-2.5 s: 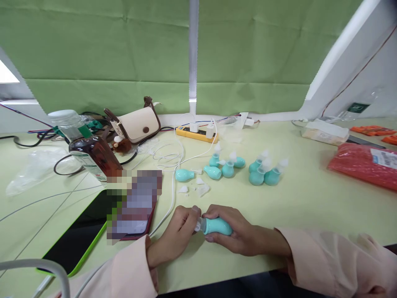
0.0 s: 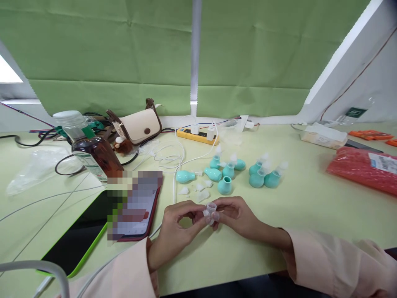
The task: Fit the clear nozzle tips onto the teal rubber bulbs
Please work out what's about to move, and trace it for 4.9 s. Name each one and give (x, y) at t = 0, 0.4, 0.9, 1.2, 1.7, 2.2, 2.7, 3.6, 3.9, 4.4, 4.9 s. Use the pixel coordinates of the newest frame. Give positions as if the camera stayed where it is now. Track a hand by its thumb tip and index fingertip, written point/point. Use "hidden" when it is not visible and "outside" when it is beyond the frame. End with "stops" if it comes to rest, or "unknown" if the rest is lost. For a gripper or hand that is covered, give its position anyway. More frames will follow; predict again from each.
left hand: (209, 219)/(211, 214) (208, 213)/(212, 217) (207, 215)/(212, 218) (205, 215)/(209, 213) (206, 216)/(211, 220) (203, 220)/(207, 222) (209, 221)/(215, 223) (204, 217)/(212, 216) (204, 216)/(211, 219) (202, 215)/(204, 220) (193, 201)/(193, 205)
right hand: (211, 217)/(205, 212) (215, 214)/(204, 214) (213, 213)/(207, 216) (213, 209)/(209, 217) (212, 216)/(211, 217) (213, 215)/(209, 219) (214, 211)/(212, 225) (214, 207)/(209, 216) (215, 209)/(211, 218) (213, 213)/(211, 218) (213, 207)/(210, 216)

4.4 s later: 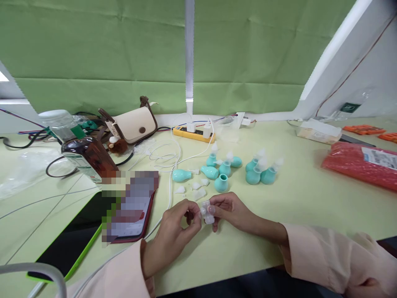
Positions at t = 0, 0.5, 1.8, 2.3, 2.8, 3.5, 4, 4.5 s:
teal rubber bulb: (225, 168) (225, 168) (225, 168) (225, 168) (225, 168) (230, 156) (189, 223) (187, 227)
clear plastic nozzle body: (228, 161) (228, 161) (228, 161) (228, 161) (228, 161) (243, 149) (198, 214) (199, 217)
translucent white nozzle tip: (230, 155) (230, 155) (230, 155) (230, 155) (230, 155) (252, 144) (206, 206) (202, 181)
left hand: (198, 214)/(200, 219) (189, 200)/(188, 204) (190, 205)/(196, 203) (197, 215)/(203, 214) (196, 213)/(202, 209) (195, 216)/(202, 205) (201, 223)/(199, 228) (197, 224)/(198, 220)

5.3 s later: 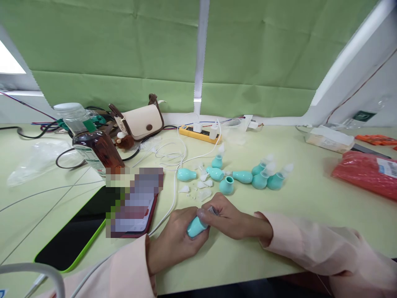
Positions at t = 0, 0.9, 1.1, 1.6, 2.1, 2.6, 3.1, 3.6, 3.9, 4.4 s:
teal rubber bulb: (197, 226) (188, 199) (190, 199) (197, 198) stops
clear plastic nozzle body: (210, 212) (206, 194) (206, 199) (210, 213) (214, 214) (215, 219) (217, 224) (214, 217) stops
left hand: (205, 224)/(202, 232) (192, 202)/(195, 200) (187, 199)/(190, 203) (210, 224)/(211, 211) (206, 218)/(216, 216) (205, 222)/(213, 225) (211, 230)/(212, 232) (205, 217)/(207, 224) (202, 214)/(205, 222) (202, 213)/(206, 219)
right hand: (196, 217)/(218, 224) (204, 194)/(206, 192) (204, 209)/(202, 198) (211, 220)/(208, 211) (212, 221)/(207, 211) (213, 229)/(208, 219) (219, 240)/(210, 222) (214, 228)/(214, 213) (214, 228)/(214, 214) (214, 223)/(213, 212)

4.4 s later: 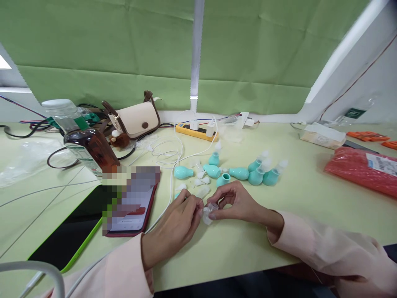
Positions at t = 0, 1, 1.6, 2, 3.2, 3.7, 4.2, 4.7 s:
clear plastic nozzle body: (209, 213) (210, 213) (209, 191) (199, 172) hidden hidden hidden hidden
teal rubber bulb: (213, 160) (213, 160) (213, 160) (213, 160) (202, 218) (216, 221) (212, 228) (217, 213)
clear plastic nozzle body: (216, 151) (216, 151) (216, 151) (216, 151) (207, 219) (204, 218) (195, 224) (200, 210)
translucent white nozzle tip: (218, 146) (218, 146) (218, 146) (218, 146) (214, 218) (196, 216) (191, 189) (196, 195)
left hand: (199, 210)/(203, 216) (203, 215)/(204, 216) (195, 203)/(198, 201) (194, 213)/(199, 214) (196, 228)/(191, 224) (194, 198)/(188, 223) (188, 197)/(190, 190) (203, 216)/(203, 208)
right hand: (211, 220)/(210, 209) (211, 223)/(210, 210) (212, 196)/(213, 188) (202, 177)/(201, 176) (208, 219)/(199, 202) (199, 228)/(200, 216) (201, 233)/(196, 225) (205, 218)/(208, 206)

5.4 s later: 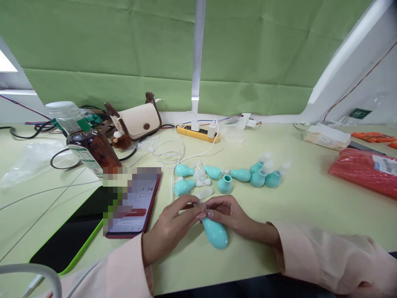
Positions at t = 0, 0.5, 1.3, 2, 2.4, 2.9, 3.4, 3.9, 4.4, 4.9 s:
teal rubber bulb: (215, 233) (218, 243) (218, 239) (215, 217) (221, 207) (218, 219) (217, 222) (209, 204) (209, 196) (208, 196)
clear plastic nozzle body: (203, 210) (202, 213) (204, 207) (208, 190) (211, 191) (202, 218) (198, 222) (191, 203) (191, 191) (187, 198)
left hand: (199, 216)/(208, 209) (193, 227)/(202, 220) (198, 217)/(201, 212) (194, 207)/(197, 210) (185, 200)/(191, 198) (204, 213)/(195, 232) (199, 197)/(189, 230) (195, 206)/(197, 201) (191, 204)/(200, 191) (193, 207)/(200, 198)
right hand: (206, 215)/(201, 211) (207, 221)/(202, 217) (208, 217)/(205, 213) (211, 199)/(208, 198) (216, 196)/(211, 193) (203, 231)/(204, 216) (209, 222)/(205, 221) (210, 205)/(208, 199) (213, 196)/(212, 189) (257, 156)/(246, 148)

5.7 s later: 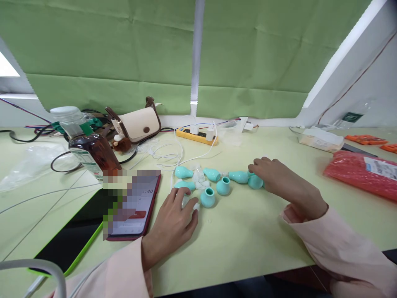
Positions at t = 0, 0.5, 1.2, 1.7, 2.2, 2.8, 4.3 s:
teal rubber bulb with clear nozzle: (256, 181) (242, 224) (199, 232) (192, 227) (191, 231) (196, 241) (191, 240)
translucent white nozzle tip: hidden (282, 207) (220, 213) (206, 174) hidden hidden hidden
left hand: (194, 210)/(200, 202) (203, 243)/(207, 217) (213, 237)/(209, 235) (206, 224)/(204, 222) (202, 218)/(204, 225) (208, 227)/(203, 230) (204, 222)/(199, 228)
right hand: (274, 177)/(256, 179) (269, 218)/(266, 207) (218, 207)/(224, 226) (209, 174)/(212, 180) (211, 223)/(208, 219) (213, 220)/(209, 218) (215, 207)/(215, 213)

